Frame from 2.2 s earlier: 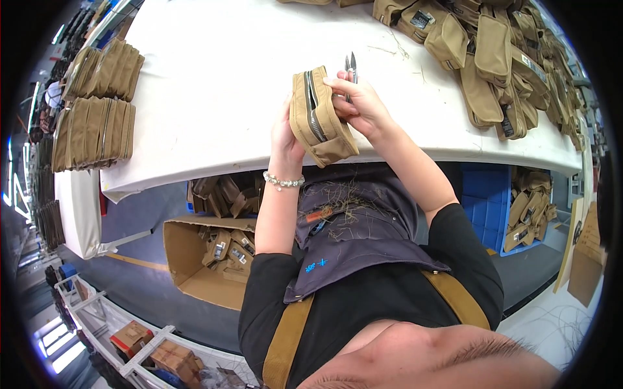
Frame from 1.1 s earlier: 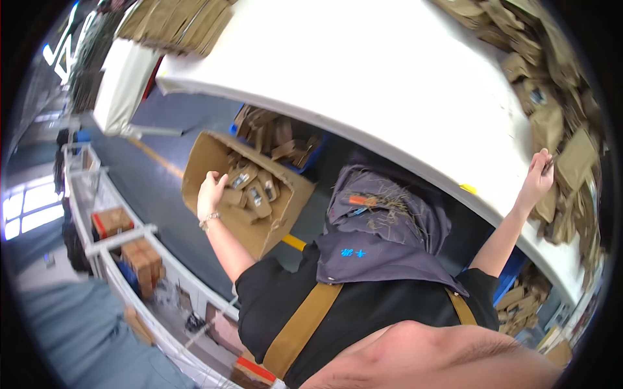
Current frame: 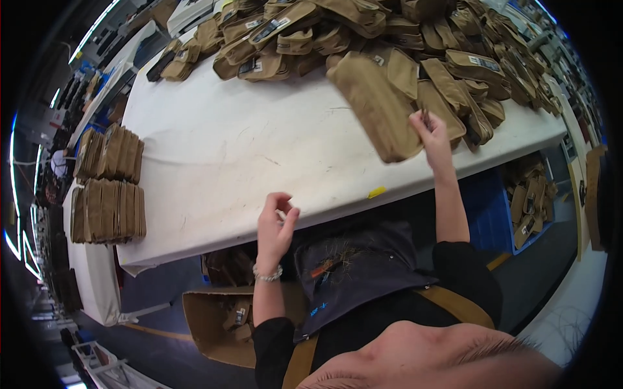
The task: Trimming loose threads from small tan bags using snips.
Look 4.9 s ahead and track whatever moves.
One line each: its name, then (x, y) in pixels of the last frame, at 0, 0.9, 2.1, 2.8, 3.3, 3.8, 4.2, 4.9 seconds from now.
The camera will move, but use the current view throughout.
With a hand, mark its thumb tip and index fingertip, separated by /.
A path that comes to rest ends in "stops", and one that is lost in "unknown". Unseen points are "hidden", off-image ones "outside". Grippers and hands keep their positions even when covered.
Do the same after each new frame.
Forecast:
tan zippered pouch: (376, 107) (310, 185) (326, 180) (327, 180) (321, 183) (304, 205) (309, 214) (286, 181)
metal thread snips: (426, 120) (351, 201) (351, 176) (363, 170) (352, 155) (315, 156) (329, 171) (335, 167)
left hand: (295, 207)/(290, 199) (315, 190)/(304, 188) (335, 191)/(333, 190) (333, 188)/(332, 186) (317, 182)/(315, 181) (290, 186)/(291, 188) (307, 204)/(301, 201) (297, 176)/(294, 174)
right hand: (413, 115)/(412, 122) (336, 208)/(335, 190) (354, 182)/(351, 170) (359, 176)/(362, 167) (340, 168)/(331, 142) (311, 170)/(310, 161) (324, 183)/(329, 179) (326, 169)/(331, 168)

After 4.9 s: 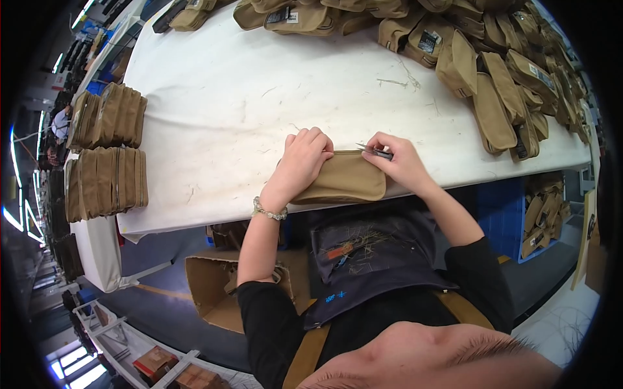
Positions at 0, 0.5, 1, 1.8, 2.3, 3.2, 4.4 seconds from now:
metal thread snips: (376, 152) (353, 143) (349, 143) (374, 128) (347, 155) (337, 157) (333, 148)
left hand: (330, 155)/(327, 153) (329, 153)/(328, 152) (332, 153)/(330, 151) (324, 167)/(334, 158) (317, 175)/(319, 174) (327, 181)/(329, 179) (323, 178)/(299, 150)
right hand: (366, 153)/(370, 151) (352, 153)/(350, 142) (348, 154)/(349, 144) (367, 136)/(358, 125) (355, 159)/(350, 146) (340, 152)/(345, 154) (341, 148)/(334, 143)

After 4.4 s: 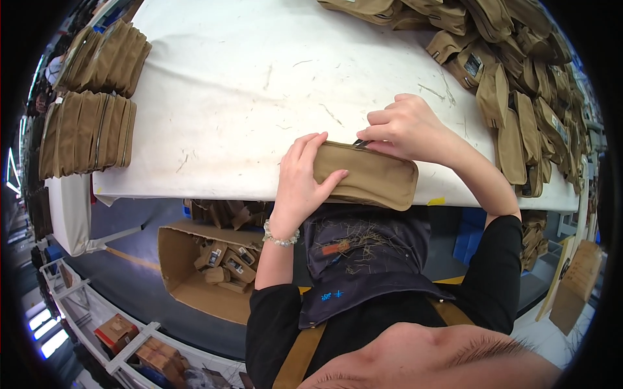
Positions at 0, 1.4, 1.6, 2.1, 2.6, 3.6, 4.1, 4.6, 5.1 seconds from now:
tan zippered pouch: (360, 175) (361, 178) (364, 186) (338, 174) (338, 175) (342, 175) (342, 175) (341, 173) (341, 180)
metal thread snips: (364, 142) (389, 119) (382, 157) (376, 183) (394, 163) (393, 155) (393, 119) (399, 124) (385, 149)
left hand: (344, 171)/(324, 135) (347, 159)/(340, 148) (352, 165)/(344, 154) (359, 168)/(356, 155) (354, 158)/(353, 157) (351, 174)/(341, 177) (351, 161)/(351, 160) (351, 242)/(344, 233) (341, 149)/(349, 137)
right hand: (372, 145)/(368, 137) (377, 143)/(367, 126) (372, 169)/(371, 163) (359, 188)/(370, 169) (388, 167)/(388, 157) (388, 163)/(388, 154) (377, 129)/(386, 130) (378, 139)/(397, 138) (359, 171)/(381, 164)

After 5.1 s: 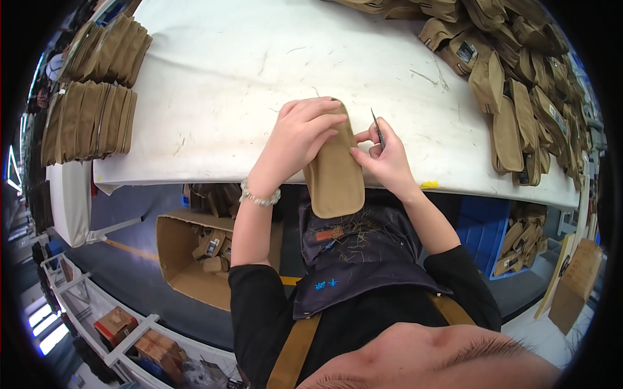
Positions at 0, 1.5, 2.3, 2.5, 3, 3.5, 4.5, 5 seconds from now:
tan zippered pouch: (333, 159) (407, 191) (415, 193) (417, 192) (415, 190) (420, 192) (408, 140) (386, 158)
metal thread snips: (378, 131) (412, 189) (418, 193) (419, 193) (423, 189) (426, 189) (475, 160) (428, 154)
left hand: (334, 129)/(341, 118) (381, 173)/(386, 181) (389, 187)/(395, 193) (391, 188)/(396, 194) (387, 178)/(392, 188) (392, 180)/(398, 190) (385, 175)/(381, 169) (371, 178)/(366, 157)
right hand: (352, 153)/(374, 146) (401, 191)/(416, 181) (406, 202)/(419, 190) (408, 204)/(421, 191) (409, 198)/(423, 182) (414, 196)/(426, 184) (453, 166)/(456, 157) (403, 153)/(420, 153)

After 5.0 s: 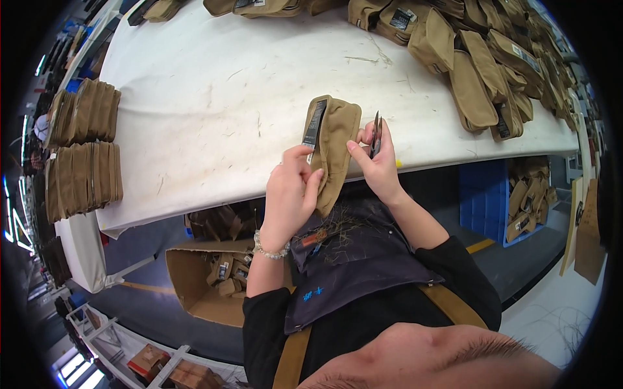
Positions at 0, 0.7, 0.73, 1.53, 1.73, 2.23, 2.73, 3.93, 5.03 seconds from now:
metal thread snips: (376, 135) (355, 111) (354, 111) (358, 121) (358, 122) (359, 144) (343, 154) (375, 132) (372, 103)
left hand: (322, 175)/(310, 156) (321, 161)/(310, 149) (327, 163)/(316, 151) (325, 156)/(317, 155) (325, 159)/(319, 158) (323, 157)/(320, 156) (325, 158)/(323, 158) (345, 236)/(334, 232) (287, 179)/(280, 158)
right hand: (349, 142)/(367, 136) (333, 125)/(347, 118) (332, 125)/(347, 118) (331, 139)/(344, 125) (331, 139)/(346, 126) (355, 151)/(348, 129) (345, 163)/(356, 155) (365, 142)/(377, 132) (357, 120)/(361, 108)

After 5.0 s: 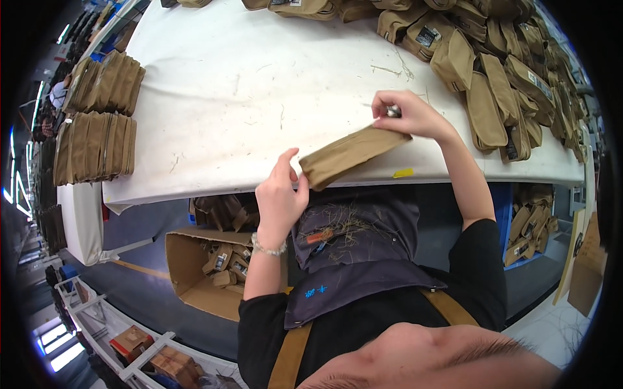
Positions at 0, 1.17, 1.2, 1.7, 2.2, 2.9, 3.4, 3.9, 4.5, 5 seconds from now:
tan zippered pouch: (354, 153) (339, 152) stops
metal thread snips: (390, 111) (381, 170) (380, 170) (380, 154) (360, 153) (361, 149) (373, 150) (381, 154) (363, 158) (382, 140)
left hand: (302, 173)/(298, 152) (344, 151)/(342, 149) (343, 151)/(341, 149) (340, 147)/(341, 146) (342, 150)/(342, 147) (342, 149)/(342, 148) (343, 154)/(343, 152) (355, 190)/(341, 168) (344, 162)/(345, 159) (349, 162)/(338, 154)
right hand: (375, 125)/(380, 115) (353, 177)/(374, 163) (353, 178)/(374, 163) (376, 161)/(376, 141) (368, 161)/(367, 146) (367, 157)/(370, 145) (372, 158)/(379, 148) (379, 162)/(379, 147) (369, 167)/(373, 156) (377, 148)/(381, 136)

